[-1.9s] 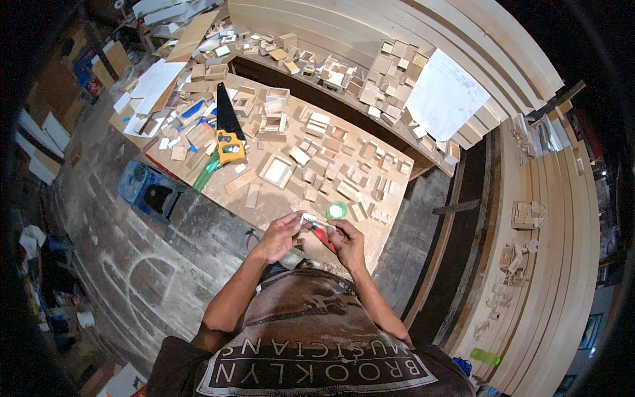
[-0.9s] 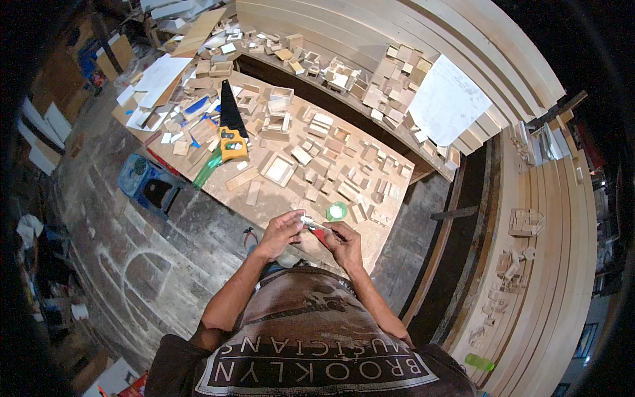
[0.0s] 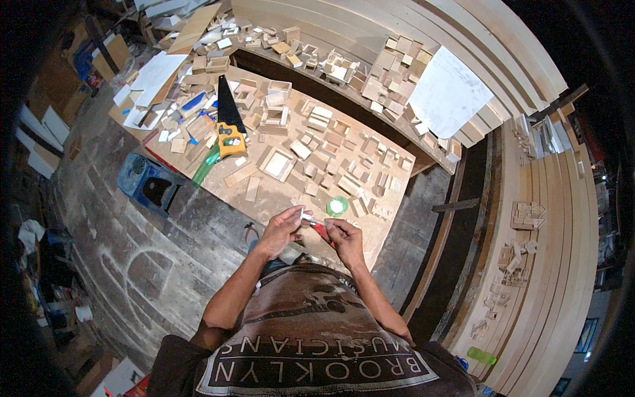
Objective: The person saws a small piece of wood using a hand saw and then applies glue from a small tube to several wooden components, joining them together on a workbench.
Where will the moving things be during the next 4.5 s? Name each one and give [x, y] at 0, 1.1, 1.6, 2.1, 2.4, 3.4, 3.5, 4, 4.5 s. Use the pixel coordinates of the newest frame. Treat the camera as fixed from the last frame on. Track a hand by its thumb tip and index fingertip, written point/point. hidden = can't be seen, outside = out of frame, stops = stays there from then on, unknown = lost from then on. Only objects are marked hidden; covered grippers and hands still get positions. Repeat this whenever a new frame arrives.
small wooden component: [301, 215] [301, 217] [299, 218] [296, 219] [288, 223] [283, 231] [283, 231] [275, 219] [279, 218]
thin glue applicator stick: [315, 222] [315, 224] [313, 225] [311, 224] [343, 209] hidden hidden [288, 211] [286, 212]
left hand: [300, 220]/[304, 207] [299, 223]/[304, 210] [297, 223]/[303, 210] [293, 225]/[299, 212] [287, 229]/[288, 219] [286, 233]/[285, 228] [286, 233]/[284, 228] [278, 221]/[274, 210] [281, 220]/[280, 210]
right hand: [328, 225]/[325, 222] [329, 226]/[324, 224] [327, 225]/[323, 223] [323, 227]/[319, 225] [351, 213]/[350, 214] [291, 237]/[290, 233] [293, 235]/[291, 230] [293, 213]/[292, 209] [289, 214]/[290, 212]

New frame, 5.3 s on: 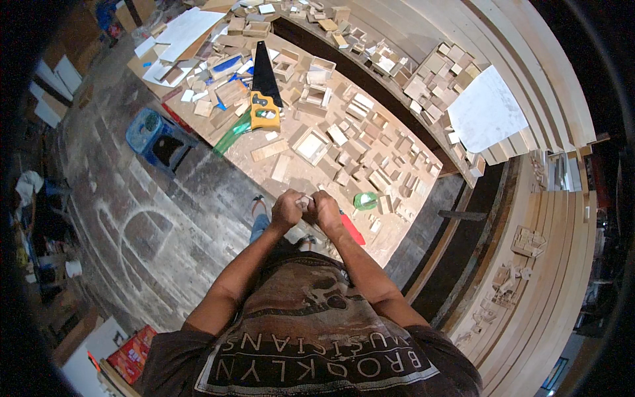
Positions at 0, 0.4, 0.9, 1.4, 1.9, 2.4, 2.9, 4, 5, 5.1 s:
thin glue applicator stick: [309, 198] [310, 200] [310, 198] [311, 198] [311, 198] [312, 198] [322, 204] hidden hidden hidden

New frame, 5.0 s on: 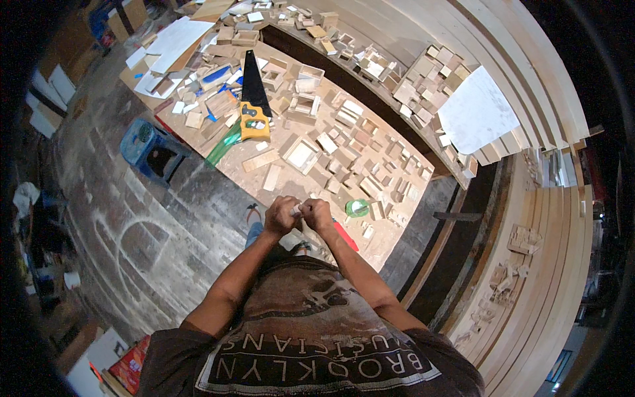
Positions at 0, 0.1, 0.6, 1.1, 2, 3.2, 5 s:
small wooden component: [296, 210] [295, 209] [296, 210] [297, 207] [314, 209] [402, 201] hidden
left hand: [303, 212]/[298, 203] [301, 213]/[297, 202] [299, 213]/[298, 201] [300, 214]/[298, 199] [320, 216]/[313, 206] [290, 219]/[288, 215] [274, 188]/[267, 177]
right hand: [301, 206]/[303, 208] [300, 206]/[302, 207] [304, 204]/[305, 206] [308, 205]/[309, 203] [325, 212]/[322, 206] [404, 203]/[407, 199] [405, 304]/[394, 296]

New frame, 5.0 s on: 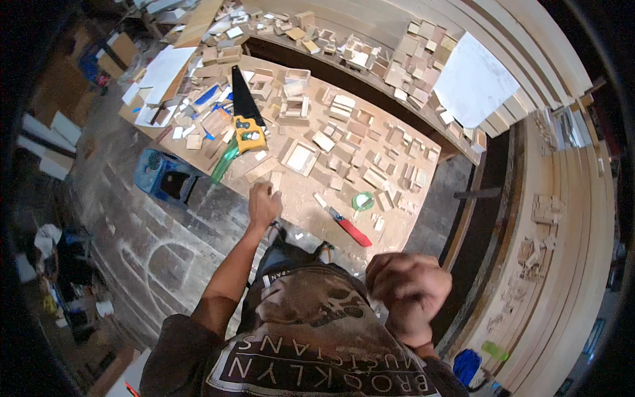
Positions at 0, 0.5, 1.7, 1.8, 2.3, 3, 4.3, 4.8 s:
shallow wooden tray: [300, 157] [300, 157] [305, 169] [305, 168] [304, 169] [300, 166] stops
long flat wooden strip: [261, 170] [261, 170] [261, 170] [261, 170] [265, 173] [269, 176] [273, 182] [274, 178]
left hand: [279, 195]/[271, 185] [315, 173]/[295, 143] [296, 168]/[294, 167] [296, 169]/[293, 167] [297, 168]/[291, 166] [259, 189]/[255, 178] [267, 187]/[268, 179] [273, 188]/[279, 183]
right hand: [391, 303]/[381, 294] outside/[172, 309] [316, 181]/[318, 184] [316, 180]/[317, 184] [315, 182]/[317, 188] [277, 198]/[288, 194] [291, 193]/[293, 189] [297, 195]/[300, 183]

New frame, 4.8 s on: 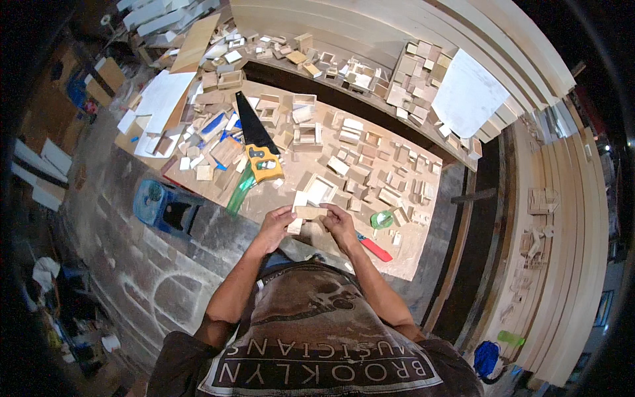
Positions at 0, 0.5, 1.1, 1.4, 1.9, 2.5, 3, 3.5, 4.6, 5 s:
hand saw with yellow handle: [256, 140] [256, 140] [256, 140] [256, 140] [257, 139] [256, 120] [238, 113] stops
short flat wooden strip: [311, 212] [297, 210] [290, 213] [271, 205] [225, 191] [212, 178] [199, 182] [235, 188] [309, 218] [324, 230]
left hand: [295, 214]/[299, 209] [281, 208]/[285, 206] [277, 203]/[278, 198] [261, 201]/[266, 200] [221, 199]/[226, 195] [213, 186]/[215, 183] [206, 191]/[207, 189] [231, 195]/[230, 191] [204, 168]/[204, 161] [209, 166]/[221, 164]
right hand: [320, 219]/[321, 207] [299, 219]/[301, 204] [293, 220]/[300, 212] [275, 207]/[279, 199] [284, 172]/[285, 175] [282, 151]/[279, 155] [251, 143]/[250, 146] [238, 186]/[245, 186] [308, 217]/[311, 216] [322, 228]/[332, 220]

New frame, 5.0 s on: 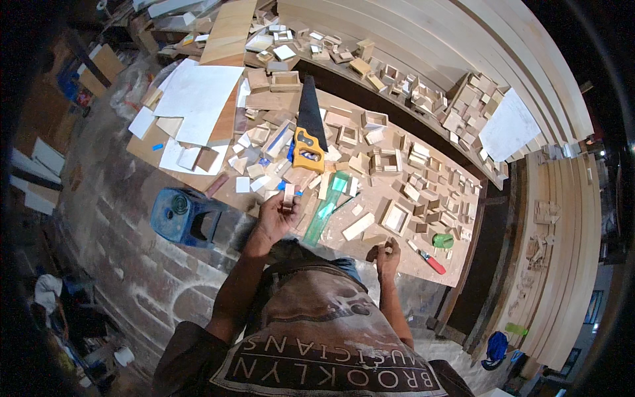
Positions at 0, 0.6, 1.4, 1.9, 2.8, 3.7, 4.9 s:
short flat wooden strip: [385, 246] [345, 229] [391, 249] [386, 230] [358, 244] [369, 243] [370, 243]
small wooden offcut: [289, 196] [335, 235] hidden hidden hidden hidden hidden
left hand: [282, 192]/[296, 189] [337, 229]/[338, 241] [311, 194]/[310, 190] [346, 228]/[346, 227] [355, 248]/[351, 246] [364, 247]/[364, 244] [366, 246]/[368, 240]
right hand: [383, 245]/[392, 237] [342, 230]/[340, 226] [388, 247]/[389, 251] [389, 238]/[388, 232] [389, 254]/[389, 252] [391, 260]/[392, 253] [408, 243]/[409, 240]

